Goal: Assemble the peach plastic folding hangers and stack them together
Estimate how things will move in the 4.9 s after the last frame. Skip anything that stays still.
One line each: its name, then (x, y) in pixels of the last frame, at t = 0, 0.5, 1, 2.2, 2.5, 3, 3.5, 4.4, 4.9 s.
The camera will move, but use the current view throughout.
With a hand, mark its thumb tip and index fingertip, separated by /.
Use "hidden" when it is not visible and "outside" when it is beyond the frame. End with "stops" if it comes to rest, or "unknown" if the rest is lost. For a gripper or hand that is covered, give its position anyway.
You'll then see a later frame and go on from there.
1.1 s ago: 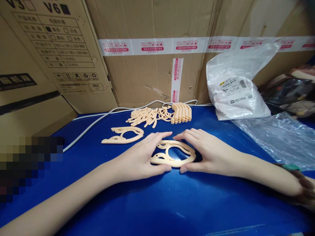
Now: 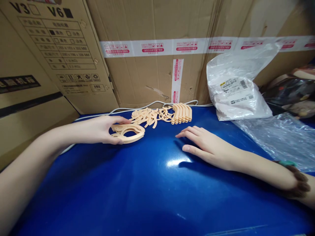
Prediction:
peach folding hanger: (127, 132) (127, 133) (127, 133) (127, 133) (133, 135) (138, 138) (137, 138) (133, 136) (128, 135)
peach folding hanger: (125, 140) (125, 140) (125, 140) (125, 140) (131, 141) (137, 144) (136, 144) (132, 141) (123, 142)
left hand: (126, 138)/(130, 123) (126, 141)/(129, 125) (119, 143)/(126, 119) (117, 140)/(124, 121) (123, 143)/(129, 122) (128, 147)/(134, 123) (126, 146)/(134, 123) (120, 144)/(130, 119) (164, 154)/(169, 133)

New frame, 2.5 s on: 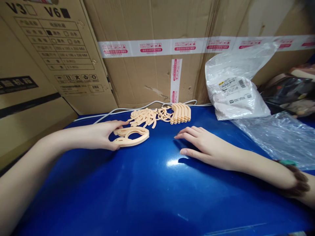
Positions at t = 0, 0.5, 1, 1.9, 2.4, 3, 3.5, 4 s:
peach folding hanger: (131, 135) (137, 138) (136, 138) (132, 136) (126, 136) stops
peach folding hanger: (130, 142) (136, 145) (135, 145) (130, 142) (121, 143) stops
left hand: (121, 144)/(128, 123) (126, 147)/(133, 123) (125, 147)/(133, 123) (119, 144)/(129, 120) (162, 154)/(168, 133) (166, 163)/(173, 151) stops
right hand: (180, 153)/(175, 141) (180, 153)/(175, 141) (180, 153)/(175, 141) (181, 154)/(175, 141) (180, 153)/(175, 141) (178, 151)/(173, 140) (186, 111)/(188, 108) (179, 105)/(188, 103)

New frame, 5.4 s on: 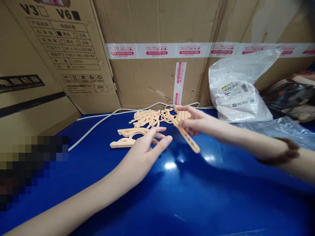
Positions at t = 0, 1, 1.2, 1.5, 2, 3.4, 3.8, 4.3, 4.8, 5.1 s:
peach hanger arm: (186, 136) (152, 157) (155, 156) (161, 151) (162, 151) (165, 149) (169, 149) (167, 148) (169, 149) (168, 150)
peach hanger hook: hidden hidden (168, 111) (168, 108) (175, 115) (180, 130) (178, 132) (179, 131) (180, 134) (179, 134)
left hand: (170, 139)/(169, 134) (167, 136)/(171, 141) (168, 139)/(172, 145) (166, 137)/(171, 149) (168, 138)/(165, 152) (171, 149)/(163, 158) (173, 151)/(166, 158) (172, 149)/(166, 157) (173, 153)/(169, 154) (172, 155)/(168, 156)
right hand: (180, 123)/(176, 110) (169, 110)/(169, 113) (168, 111)/(169, 114) (169, 108)/(168, 108) (172, 119)/(173, 124) (179, 134)/(173, 124) (178, 136)/(175, 134) (179, 137)/(175, 136) (178, 141)/(176, 141) (177, 142)/(175, 143)

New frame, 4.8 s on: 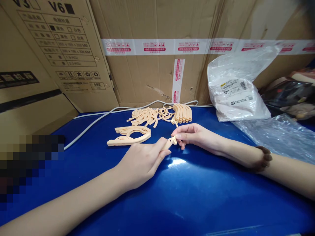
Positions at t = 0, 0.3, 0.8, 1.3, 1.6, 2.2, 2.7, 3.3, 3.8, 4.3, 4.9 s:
peach hanger arm: (165, 147) (164, 148) (163, 149) (162, 151) (162, 151) (163, 152) (151, 164) (148, 164) (147, 168) (147, 170) (148, 171)
peach hanger hook: (176, 131) (175, 131) (175, 132) (174, 134) (173, 135) (172, 134) (168, 135) (168, 135) (167, 134) (168, 135) (169, 136)
peach hanger arm: (190, 112) (190, 112) (190, 112) (190, 112) (190, 112) (190, 112) (190, 112) (189, 112) (195, 109) (198, 114) (205, 139)
left hand: (168, 150)/(165, 152) (168, 152)/(163, 154) (167, 152)/(162, 154) (166, 153)/(159, 158) (166, 154)/(160, 157) (172, 152)/(170, 154) (172, 144)/(172, 149) (174, 143)/(172, 147) (172, 142)/(173, 143) (172, 146)/(173, 146) (174, 145)/(174, 146)
right hand: (174, 138)/(172, 139) (173, 139)/(171, 140) (172, 139)/(173, 141) (171, 140)/(173, 144) (170, 141)/(172, 144) (171, 141)/(170, 145) (181, 117)/(182, 117) (187, 111)/(190, 111) (192, 107)/(194, 104) (193, 112)/(196, 110) (198, 137)/(191, 127)

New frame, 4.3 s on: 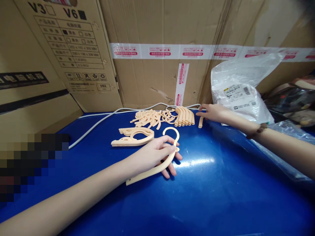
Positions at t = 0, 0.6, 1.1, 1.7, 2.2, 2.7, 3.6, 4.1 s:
peach hanger arm: (201, 118) (210, 142) (196, 146) (195, 148) (194, 149) (195, 151) (195, 154) (196, 155)
left hand: (177, 148)/(179, 149) (179, 148)/(180, 149) (181, 145)/(179, 150) (180, 145)/(182, 148) (179, 146)/(184, 147) (180, 149)/(185, 148) (180, 148)/(184, 145) (181, 149)/(186, 144)
right hand: (196, 115)/(200, 114) (203, 141)/(195, 130) (193, 151)/(186, 145) (188, 153)/(184, 152) (187, 154)/(183, 152) (187, 155)/(183, 153) (188, 157)/(182, 158) (189, 159)/(184, 159)

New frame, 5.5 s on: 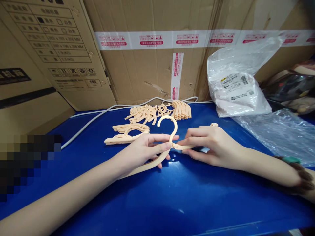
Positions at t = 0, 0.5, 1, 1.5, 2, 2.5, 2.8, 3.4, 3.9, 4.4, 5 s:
peach hanger hook: (171, 127) (171, 128) (170, 128) (170, 131) (170, 133) (169, 129) (169, 131) stops

